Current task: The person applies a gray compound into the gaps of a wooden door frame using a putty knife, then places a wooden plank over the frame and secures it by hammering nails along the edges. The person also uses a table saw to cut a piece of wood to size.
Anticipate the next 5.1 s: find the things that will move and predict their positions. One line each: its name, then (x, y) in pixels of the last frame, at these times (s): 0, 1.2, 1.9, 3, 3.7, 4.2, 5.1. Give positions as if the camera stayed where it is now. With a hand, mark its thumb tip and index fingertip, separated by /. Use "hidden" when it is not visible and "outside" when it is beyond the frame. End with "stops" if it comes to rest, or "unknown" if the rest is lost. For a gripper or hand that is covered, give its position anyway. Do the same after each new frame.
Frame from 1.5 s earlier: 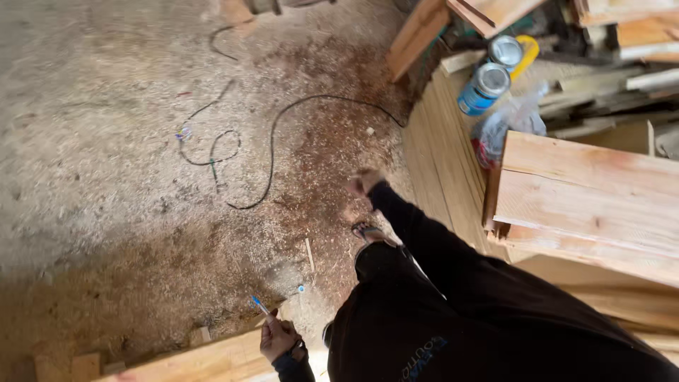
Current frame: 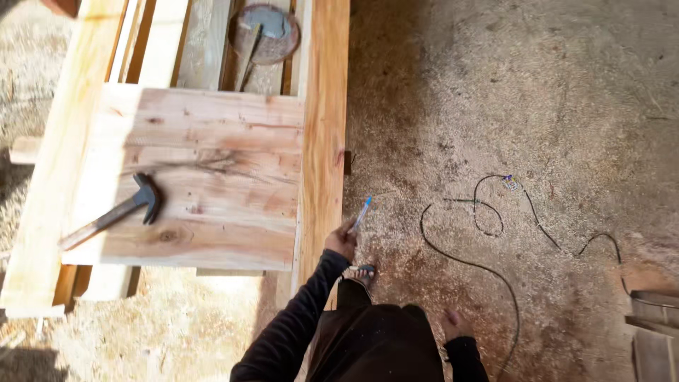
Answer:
claw hammer with wooden handle: (122, 210) (122, 210) (122, 210) (168, 200) (232, 123) (229, 117) (253, 120)
blue ballpoint pen: (361, 215) outside hidden hidden hidden hidden hidden
steel nail punch: hidden hidden hidden (287, 47) (283, 130) stops
left hand: (356, 229)/(357, 219) outside outside (153, 209)/(148, 201) (247, 117)/(241, 128) (240, 108)/(220, 107) (268, 127)/(239, 116)
right hand: (434, 297)/(439, 288) (396, 22)/(394, 19) outside (287, 55)/(283, 53) (293, 133)/(285, 131) stops

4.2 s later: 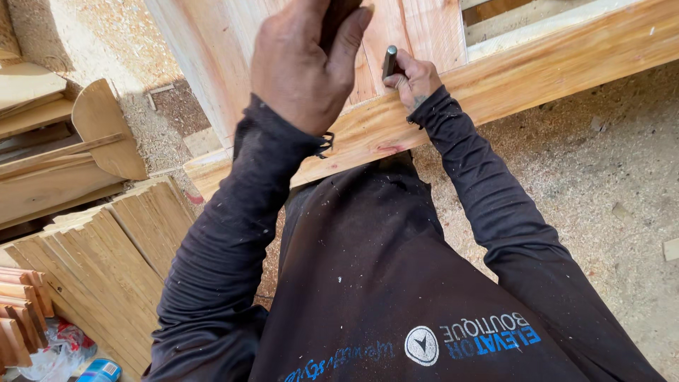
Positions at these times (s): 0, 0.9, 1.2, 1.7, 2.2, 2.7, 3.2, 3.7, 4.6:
claw hammer with wooden handle: (337, 16) (364, 44) (375, 32) outside (437, 10) (400, 46) outside (501, 8) (396, 2)
steel nail punch: (389, 62) (388, 57) (426, 40) (425, 44) (438, 46) (475, 26) (468, 28) stops
left hand: (364, 30)/outside (361, 77)/(361, 15) (376, 66)/outside (422, 20)/outside (422, 49)/outside (416, 63)/(388, 19) outside (489, 40)/outside (405, 35)/outside
right hand: (392, 74)/(388, 63) (395, 67)/(391, 51) (430, 53)/(427, 40) (429, 56)/(424, 43) (437, 57)/(431, 52) (471, 40)/(470, 25) (462, 46)/(462, 32) (461, 49)/(460, 26) (464, 42)/(469, 21)

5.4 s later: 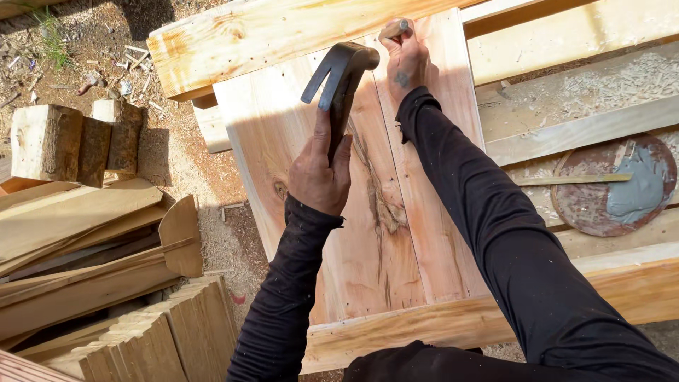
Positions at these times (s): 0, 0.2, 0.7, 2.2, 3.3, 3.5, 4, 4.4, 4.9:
claw hammer with wooden handle: (339, 98) (346, 68) (381, 68) (442, 67) (411, 36) (450, 6) (483, 28) (446, 30) (385, 134)
steel nail punch: (397, 30) (393, 24) (383, 37) (421, 28) (478, 3) (482, 5) (471, 77) (463, 130) (454, 190)
left hand: (347, 142)/(318, 103) (349, 115)/(325, 74) (368, 97)/(366, 51) (404, 85)/(419, 27) (402, 90)/(389, 31) (426, 72)/(419, 8) (466, 48)/(461, 12) (436, 62)/(419, 52) (387, 167)/(372, 142)
right hand: (386, 36)/(388, 30) (386, 33)/(388, 25) (385, 39)/(381, 27) (423, 29)/(413, 33) (473, 14)/(472, 7) (467, 13)/(466, 6) (463, 29)/(453, 27) (472, 36)/(460, 29) (447, 187)/(451, 180)

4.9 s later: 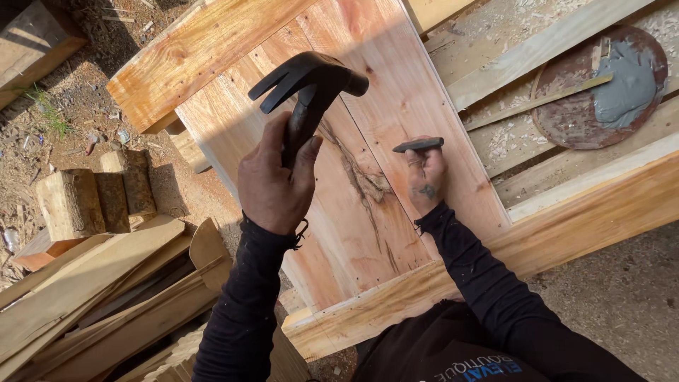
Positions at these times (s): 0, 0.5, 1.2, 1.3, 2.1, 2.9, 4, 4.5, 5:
claw hammer with wooden handle: (304, 111) (381, 115) (391, 121) (394, 107) (444, 76) (474, 85) (337, 245) (394, 154) (372, 156)
steel nail punch: (419, 145) (388, 134) (387, 130) (383, 132) (471, 84) (454, 104) (417, 178) (417, 186) (417, 186)
left hand: (318, 142)/(296, 122) (382, 164)/(384, 110) (387, 163)/(418, 112) (394, 160)/(418, 109) (460, 116)/(486, 58) (517, 91)/(589, 21) (374, 257)/(355, 245) (443, 149)/(441, 126) (398, 171)/(377, 148)
right hand: (412, 145)/(415, 136) (388, 137)/(386, 134) (388, 137)/(389, 131) (388, 136)/(387, 131) (465, 90)/(467, 83) (458, 92)/(461, 87) (422, 184)/(430, 183) (500, 86)/(467, 106) (490, 79)/(471, 96)

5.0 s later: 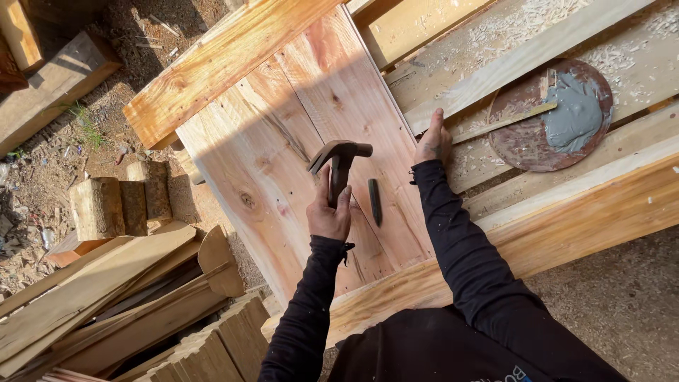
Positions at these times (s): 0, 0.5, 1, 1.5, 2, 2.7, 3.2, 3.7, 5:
claw hammer with wooden handle: (339, 172) (335, 217) (335, 217) (335, 217) hidden hidden hidden hidden hidden
steel nail punch: (375, 202) (364, 201) (353, 243) (277, 327) hidden hidden hidden hidden hidden
left hand: (346, 187)/(328, 166) (290, 288)/(277, 279) outside outside outside outside outside outside outside
right hand: (438, 106)/(430, 120) (370, 207)/(376, 201) (356, 244)/(360, 230) (275, 319)/(266, 307) outside outside outside outside outside

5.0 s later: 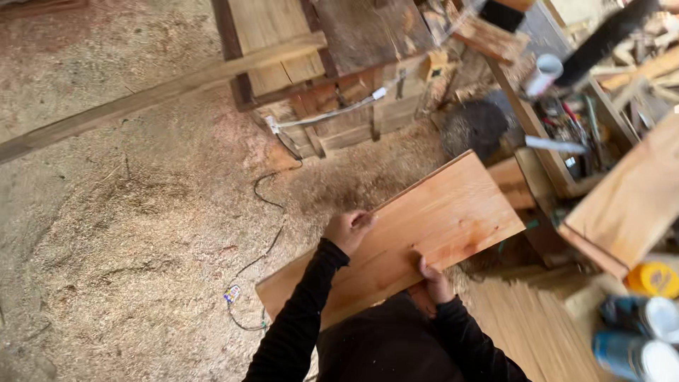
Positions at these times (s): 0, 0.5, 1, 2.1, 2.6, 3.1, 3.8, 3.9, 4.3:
wide wooden plank with dark streak: (390, 242) (272, 146) (233, 52) (255, 84) (247, 73) (240, 131) stops
left hand: (373, 219)/(365, 218) (254, 95)/(249, 108) outside (255, 4)/outside (258, 0)/outside (344, 54)/(344, 58) (427, 85)/(434, 91) (428, 84)/(435, 90) (433, 74)/(440, 79)
right hand: (425, 255)/(407, 246) (370, 126)/(365, 123) (369, 68)/(367, 71) outside outside (421, 51)/(416, 56) (460, 13)/(461, 6) (458, 15)/(459, 9) (462, 15)/(461, 16)

